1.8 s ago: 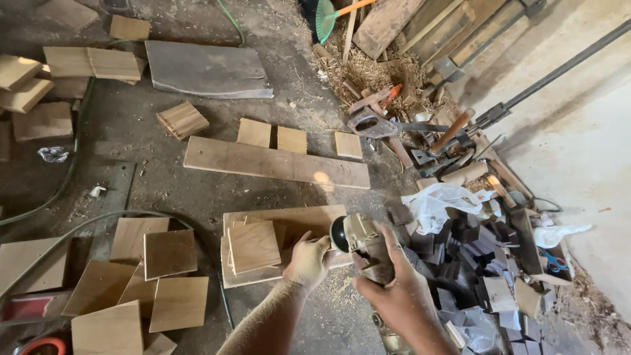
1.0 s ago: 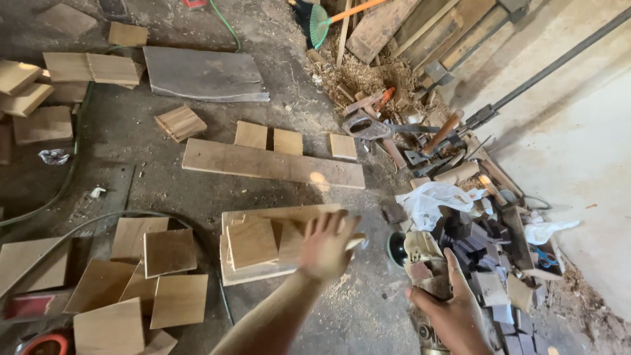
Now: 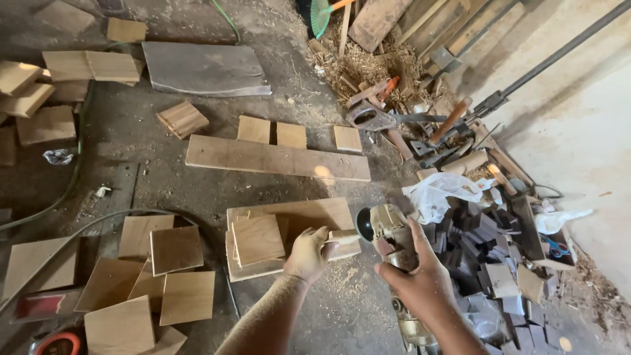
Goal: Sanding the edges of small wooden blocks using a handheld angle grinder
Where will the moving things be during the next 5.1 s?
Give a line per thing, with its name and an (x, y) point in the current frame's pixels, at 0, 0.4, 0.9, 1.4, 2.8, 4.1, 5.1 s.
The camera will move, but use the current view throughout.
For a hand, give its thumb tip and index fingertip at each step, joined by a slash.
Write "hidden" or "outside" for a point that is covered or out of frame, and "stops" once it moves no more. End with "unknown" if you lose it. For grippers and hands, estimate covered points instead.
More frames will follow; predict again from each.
angle grinder: (399, 260) (397, 260) (373, 259) (401, 262) (397, 261) (398, 264) (413, 262)
right hand: (379, 271)/(414, 218) (374, 271)/(405, 216) (353, 274)/(382, 217) (377, 272)/(412, 217) (376, 269)/(407, 211) (378, 275)/(412, 223) (391, 268)/(429, 218)

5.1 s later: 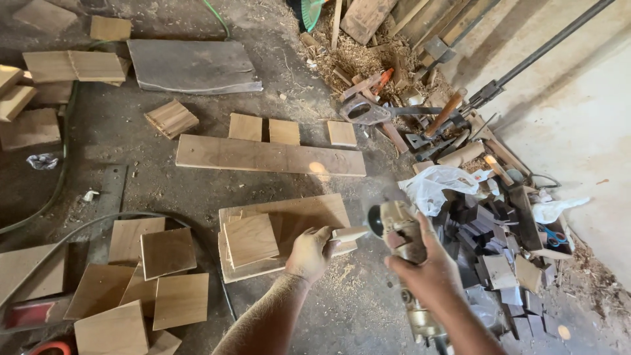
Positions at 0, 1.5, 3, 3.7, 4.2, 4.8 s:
angle grinder: (409, 254) (528, 294) (488, 297) (487, 304) (478, 303) (426, 269)
square wooden block: (340, 236) (361, 227) (319, 306) (157, 290) stops
square wooden block: (250, 240) (250, 240) (250, 240) (250, 240) (326, 223) (340, 232)
left hand: (332, 243)/(338, 231) (354, 237)/(361, 214) (312, 275)/(314, 269) (264, 266)/(258, 204) (345, 246)/(311, 199) (336, 238)/(338, 229)
right hand: (387, 262)/(424, 210) (513, 309)/(550, 247) (477, 329)/(505, 263) (478, 337)/(504, 271) (463, 329)/(486, 263) (398, 284)/(441, 226)

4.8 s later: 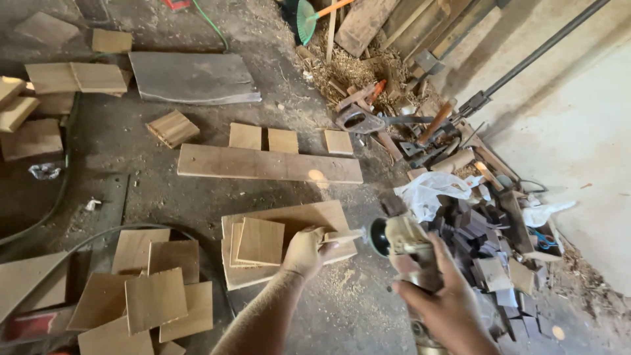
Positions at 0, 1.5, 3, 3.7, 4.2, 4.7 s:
angle grinder: (420, 273) (381, 257) (392, 257) (376, 259) (389, 260) (379, 260)
right hand: (394, 288)/(433, 231) (361, 269)/(387, 211) (372, 264)/(403, 210) (359, 270)/(390, 212) (368, 270)/(395, 211) (362, 270)/(392, 213)

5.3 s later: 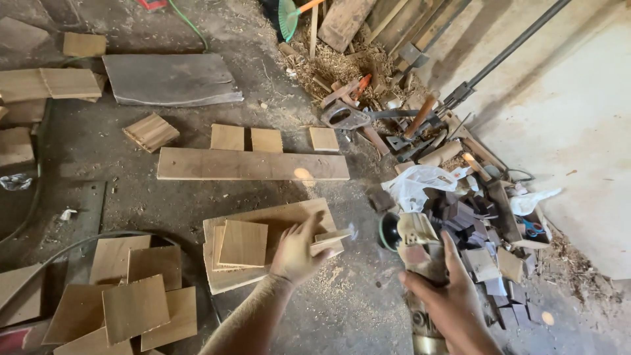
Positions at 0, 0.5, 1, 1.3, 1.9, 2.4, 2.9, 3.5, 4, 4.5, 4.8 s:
angle grinder: (424, 269) (418, 275) (373, 255) (361, 256) (401, 255) (363, 258) (416, 261) (421, 277) (378, 255) (369, 258) (389, 257)
square wooden block: (326, 242) (334, 236) (327, 238) (320, 246) (333, 238) (322, 245) (335, 239) (341, 236) (327, 238) stops
left hand: (329, 249)/(325, 214) (327, 240)/(327, 232) (322, 244)/(324, 235) (320, 246)/(325, 234) (319, 245)/(323, 237) (321, 246)/(325, 237) (322, 246)/(322, 241) (333, 238)/(333, 234) (327, 245)/(328, 234) (327, 247)/(326, 238) (327, 246)/(325, 239)
right hand: (400, 279)/(448, 234) (395, 287)/(438, 242) (353, 270)/(389, 211) (345, 272)/(371, 213) (378, 267)/(413, 211) (344, 273)/(375, 212) (393, 271)/(431, 221) (398, 287)/(439, 241) (359, 269)/(390, 213) (352, 271)/(378, 208) (369, 268)/(401, 212)

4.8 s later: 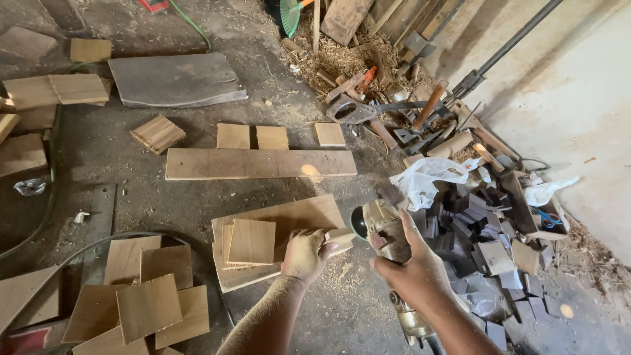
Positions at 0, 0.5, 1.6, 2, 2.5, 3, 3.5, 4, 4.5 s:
angle grinder: (394, 253) (376, 254) (398, 252) (372, 256) (398, 252) (372, 255) (424, 256) (418, 259) (399, 251)
square wooden block: (333, 238) (329, 236) (335, 237) (329, 241) (335, 236) (329, 242) (339, 234) (350, 225) (336, 235)
left hand: (331, 244)/(330, 236) (331, 244)/(329, 238) (332, 243)/(332, 235) (329, 246)/(330, 237) (329, 242)/(328, 240) (334, 246)/(329, 238) (334, 245)/(329, 227) (349, 233)/(345, 224) (333, 242)/(332, 234)
right hand: (374, 265)/(405, 208) (357, 267)/(383, 204) (376, 263)/(409, 205) (357, 268)/(377, 206) (376, 265)/(410, 207) (357, 267)/(375, 209) (393, 263)/(432, 216) (388, 266)/(429, 219) (369, 259)/(402, 206)

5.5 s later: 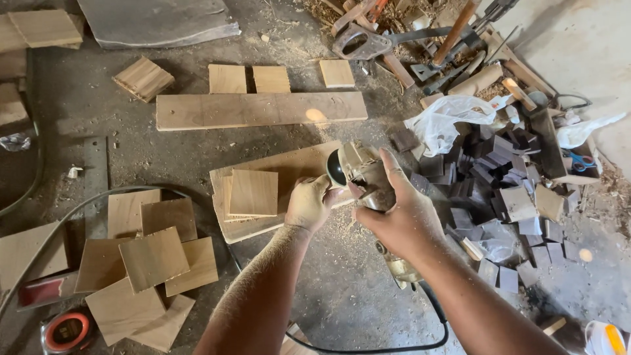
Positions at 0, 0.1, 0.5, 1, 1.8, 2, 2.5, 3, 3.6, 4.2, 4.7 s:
angle grinder: (377, 198) (381, 196) (406, 195) (382, 199) (404, 195) (389, 199) (418, 193) (446, 217) (416, 200) (386, 196) (388, 196)
square wooden block: (333, 190) (335, 189) (339, 181) (334, 189) (339, 183) (336, 186) (343, 182) (356, 177) (341, 185) stops
left hand: (338, 190)/(336, 184) (338, 190)/(336, 183) (338, 190)/(334, 184) (336, 192)/(335, 185) (337, 192)/(333, 186) (336, 191)/(332, 187) (334, 190)/(330, 187) (358, 184)/(362, 170) (334, 192)/(332, 179) stops
right hand: (358, 212)/(383, 148) (362, 209)/(389, 146) (375, 208)/(407, 145) (362, 210)/(386, 143) (375, 209)/(409, 148) (361, 211)/(392, 144) (388, 207)/(420, 146) (411, 221)/(454, 172) (383, 212)/(422, 156) (357, 208)/(389, 147) (364, 210)/(393, 145)

